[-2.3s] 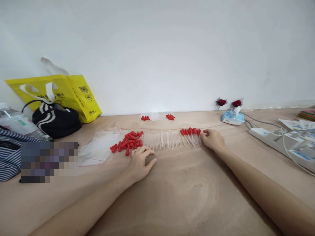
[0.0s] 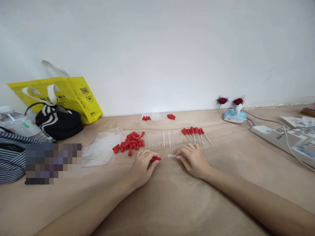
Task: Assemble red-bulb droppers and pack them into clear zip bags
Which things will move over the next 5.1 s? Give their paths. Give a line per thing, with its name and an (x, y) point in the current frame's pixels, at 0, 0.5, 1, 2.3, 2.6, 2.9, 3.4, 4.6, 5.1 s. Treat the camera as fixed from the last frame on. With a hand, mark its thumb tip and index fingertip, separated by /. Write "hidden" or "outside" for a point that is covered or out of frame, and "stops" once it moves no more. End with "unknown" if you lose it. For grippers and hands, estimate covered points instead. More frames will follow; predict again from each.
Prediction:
red rubber bulb: (156, 159) (158, 157) (158, 162) (184, 124) (191, 130) (190, 130) hidden hidden hidden
clear glass dropper tube: (174, 156) (169, 158) (169, 161) (189, 132) (194, 136) hidden hidden hidden hidden
red rubber bulb: hidden hidden hidden hidden hidden hidden (134, 138) (161, 163) (159, 157)
clear glass dropper tube: hidden hidden hidden hidden hidden hidden hidden (176, 150) (172, 156)
left hand: (157, 160)/(159, 160) (160, 159)/(163, 158) (162, 163)/(164, 164) (152, 156)/(153, 148) (153, 157)/(154, 153) (153, 158)/(153, 154) (140, 138)/(137, 139) (162, 167)/(165, 159) (159, 159)/(162, 158)
right hand: (178, 156)/(178, 158) (173, 161)/(172, 162) (174, 163)/(171, 165) (190, 134)/(190, 139) (192, 134)/(193, 135) (189, 133)/(191, 134) (183, 136)/(185, 138) (181, 154)/(178, 154) (177, 160)/(175, 160)

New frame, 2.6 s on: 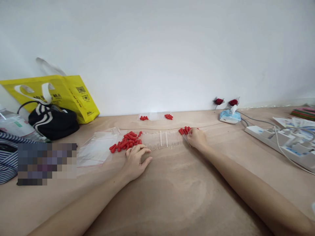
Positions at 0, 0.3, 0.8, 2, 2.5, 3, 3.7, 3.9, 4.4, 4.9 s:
red rubber bulb: hidden hidden (131, 138) (158, 163) (156, 156) (155, 157) (158, 166) (158, 166) (158, 158) (197, 131)
clear glass dropper tube: hidden hidden hidden (173, 150) (169, 156) (165, 158) (167, 165) (166, 165) (168, 160) hidden
left hand: (150, 157)/(151, 153) (150, 157)/(151, 154) (138, 139)/(134, 139) (159, 166)/(162, 159) (157, 158)/(159, 158) (158, 158)/(160, 161) (161, 166)/(162, 169) (161, 166)/(162, 168) (156, 161)/(159, 156) (152, 160)/(152, 158)
right hand: (189, 134)/(190, 135) (186, 133)/(188, 134) (180, 137)/(182, 138) (177, 153)/(175, 154) (173, 159)/(172, 160) (170, 163)/(168, 163) (171, 164)/(170, 168) (170, 165)/(170, 170) (172, 163)/(170, 163) (195, 134)/(194, 131)

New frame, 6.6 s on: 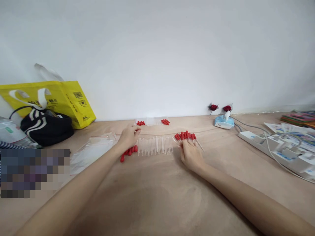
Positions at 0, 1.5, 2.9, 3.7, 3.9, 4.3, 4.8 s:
red rubber bulb: hidden (150, 162) (156, 159) (180, 136) hidden hidden hidden
clear glass dropper tube: (179, 145) (157, 164) (164, 161) hidden hidden hidden hidden
right hand: (180, 146)/(180, 147) (162, 168)/(158, 167) (169, 163)/(167, 162) (180, 141)/(179, 141) (172, 142)/(175, 146) (173, 143)/(174, 143) (174, 141)/(175, 144)

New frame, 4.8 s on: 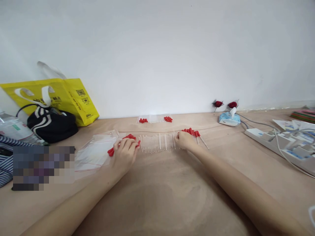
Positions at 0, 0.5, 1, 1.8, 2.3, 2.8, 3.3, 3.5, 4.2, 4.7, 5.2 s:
red rubber bulb: (138, 144) (152, 169) (155, 161) (152, 165) (155, 170) (157, 162) (175, 135) stops
clear glass dropper tube: (176, 138) (172, 155) (166, 161) (164, 165) (165, 169) (167, 162) (179, 141) (178, 140) hidden hidden (180, 143)
red rubber bulb: hidden hidden hidden hidden hidden hidden hidden hidden hidden (124, 145) (137, 142)
clear glass dropper tube: hidden hidden hidden hidden hidden hidden hidden hidden hidden (174, 138) (180, 151)
left hand: (139, 148)/(139, 147) (153, 172)/(157, 165) (157, 163)/(159, 163) (157, 164)/(159, 166) (160, 170)/(161, 174) (159, 169)/(162, 162) (151, 162)/(152, 156) (151, 163)/(152, 158) (137, 148)/(134, 146) (131, 143)/(131, 144) (136, 145)/(140, 142)
right hand: (177, 138)/(178, 141) (177, 158)/(172, 156) (173, 165)/(169, 165) (171, 168)/(164, 167) (170, 169)/(167, 172) (170, 165)/(170, 166) (180, 139)/(179, 136) (180, 140)/(179, 137) (174, 140)/(177, 142) (174, 138)/(177, 142) (181, 152)/(179, 153)

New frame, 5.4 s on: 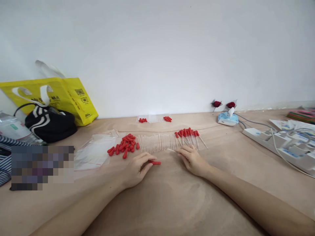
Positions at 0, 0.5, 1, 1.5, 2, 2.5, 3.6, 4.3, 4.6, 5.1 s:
red rubber bulb: (156, 163) (154, 161) (153, 159) (154, 165) (155, 167) (155, 167) (180, 135) hidden hidden hidden
clear glass dropper tube: (173, 151) (167, 159) (163, 160) (164, 164) (165, 166) (164, 166) (183, 140) hidden hidden hidden
red rubber bulb: hidden hidden hidden hidden hidden hidden hidden (123, 144) (121, 145) (149, 154)
clear glass dropper tube: hidden hidden hidden hidden hidden hidden hidden hidden (176, 140) (170, 154)
left hand: (151, 162)/(157, 161) (156, 162)/(159, 163) (156, 160)/(159, 160) (157, 165)/(159, 167) (158, 166)/(161, 169) (158, 168)/(161, 168) (153, 163)/(154, 157) (130, 143)/(129, 143) (125, 145)/(123, 146) (146, 154)/(148, 155)
right hand: (180, 155)/(174, 153) (173, 163)/(169, 163) (169, 166)/(165, 166) (171, 165)/(167, 167) (169, 166)/(167, 171) (167, 167)/(167, 169) (181, 138)/(183, 140) (177, 138)/(178, 141) (179, 145)/(179, 145) (178, 157)/(174, 158)

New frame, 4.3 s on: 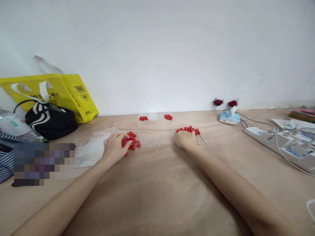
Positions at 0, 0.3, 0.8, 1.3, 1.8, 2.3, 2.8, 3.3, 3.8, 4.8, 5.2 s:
red rubber bulb: (124, 142) (121, 143) (150, 152) (155, 155) (154, 158) (156, 166) (157, 163) (160, 153) (175, 131) stops
clear glass dropper tube: hidden (176, 139) (171, 152) (165, 156) (164, 160) (166, 165) (167, 162) (169, 157) (178, 137) (179, 139) (180, 140)
red rubber bulb: hidden hidden hidden hidden hidden hidden hidden hidden hidden (134, 140) (158, 163)
left hand: (131, 140)/(129, 141) (125, 143)/(123, 144) (147, 152)/(148, 152) (155, 156)/(157, 157) (157, 159)/(158, 161) (160, 166)/(161, 168) (162, 166)/(163, 164) (158, 162)/(159, 153) (139, 149)/(137, 144) (138, 144)/(138, 145) (152, 163)/(156, 164)
right hand: (177, 137)/(178, 139) (180, 143)/(179, 144) (179, 155)/(174, 156) (172, 159)/(169, 160) (170, 163)/(168, 165) (171, 165)/(169, 168) (170, 163)/(169, 167) (173, 158)/(174, 159) (178, 136)/(179, 136) (177, 139)/(178, 139) (182, 158)/(183, 161)

